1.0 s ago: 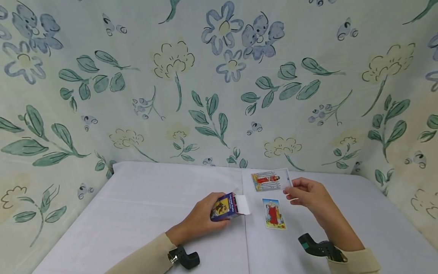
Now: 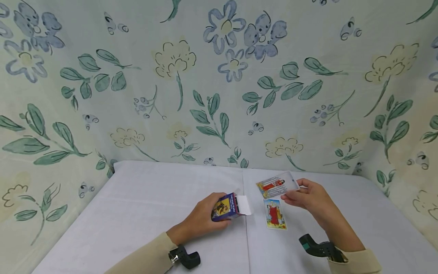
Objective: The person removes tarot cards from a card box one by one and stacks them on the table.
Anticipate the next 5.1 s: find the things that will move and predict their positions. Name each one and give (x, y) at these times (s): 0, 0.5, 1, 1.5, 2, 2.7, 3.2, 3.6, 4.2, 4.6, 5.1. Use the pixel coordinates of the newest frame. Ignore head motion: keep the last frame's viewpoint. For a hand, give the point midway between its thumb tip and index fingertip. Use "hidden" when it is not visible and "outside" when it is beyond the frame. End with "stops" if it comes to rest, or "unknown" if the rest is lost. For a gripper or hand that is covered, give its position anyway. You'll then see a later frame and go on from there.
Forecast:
light tarot card with red-robed figure among swords: (277, 185) (279, 188) (278, 194) (279, 197) (279, 201) (277, 205) (276, 207) (276, 209) (276, 211) stops
right hand: (291, 187) (291, 189) (291, 190) (290, 191) (290, 194) (289, 199) (288, 202) (287, 203) (286, 207) stops

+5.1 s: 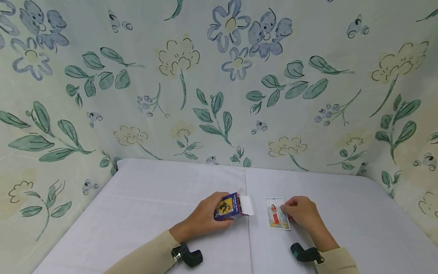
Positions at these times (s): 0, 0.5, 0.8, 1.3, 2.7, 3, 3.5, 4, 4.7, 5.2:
right hand: (289, 209) (290, 210) (290, 210) (290, 211) (290, 209) (291, 208) (290, 206) (284, 202) (269, 190) (255, 189)

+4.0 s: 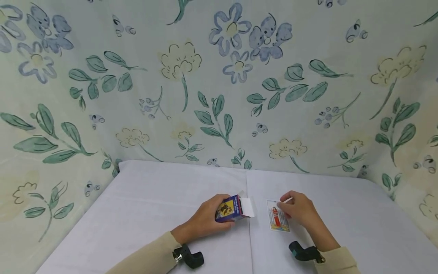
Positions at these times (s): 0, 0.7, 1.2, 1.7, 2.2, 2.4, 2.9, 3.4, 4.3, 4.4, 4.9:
right hand: (285, 204) (269, 192) (256, 191) (253, 197) (250, 203) (249, 205) (247, 208) (247, 211) (250, 211) (251, 211) (254, 211)

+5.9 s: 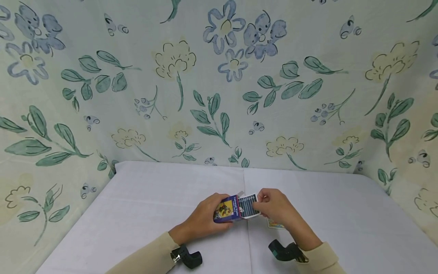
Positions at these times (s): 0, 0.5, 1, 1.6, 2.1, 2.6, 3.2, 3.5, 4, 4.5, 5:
dark striped tarot card with white figure: (248, 206) (249, 206) (250, 205) (254, 202) (258, 200) (263, 196) (267, 192) (269, 187) (273, 185) (276, 185) (278, 193)
right hand: (260, 205) (262, 204) (266, 203) (270, 200) (274, 197) (281, 193) (285, 190) (288, 189) (292, 188) (294, 188) (292, 184)

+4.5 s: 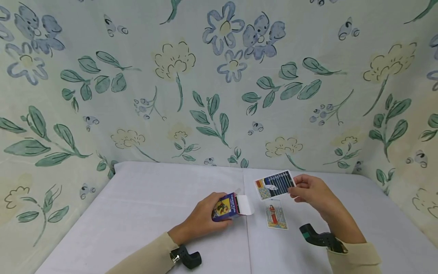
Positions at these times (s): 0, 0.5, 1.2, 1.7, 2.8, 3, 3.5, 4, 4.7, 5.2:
dark striped tarot card with white figure: (275, 185) (277, 193) (281, 199) (280, 202) (279, 205) (278, 207) (277, 208) (276, 210) stops
right hand: (293, 188) (291, 184) (290, 187) (290, 191) (289, 201) (288, 202) (287, 203) (286, 205) (286, 209) (287, 210)

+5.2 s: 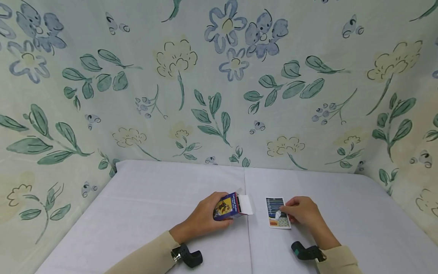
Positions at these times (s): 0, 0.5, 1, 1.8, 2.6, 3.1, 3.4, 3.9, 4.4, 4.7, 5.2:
right hand: (289, 210) (289, 211) (288, 211) (289, 210) (285, 204) (279, 201) (274, 199) (264, 197) (256, 198) (252, 200) (249, 203)

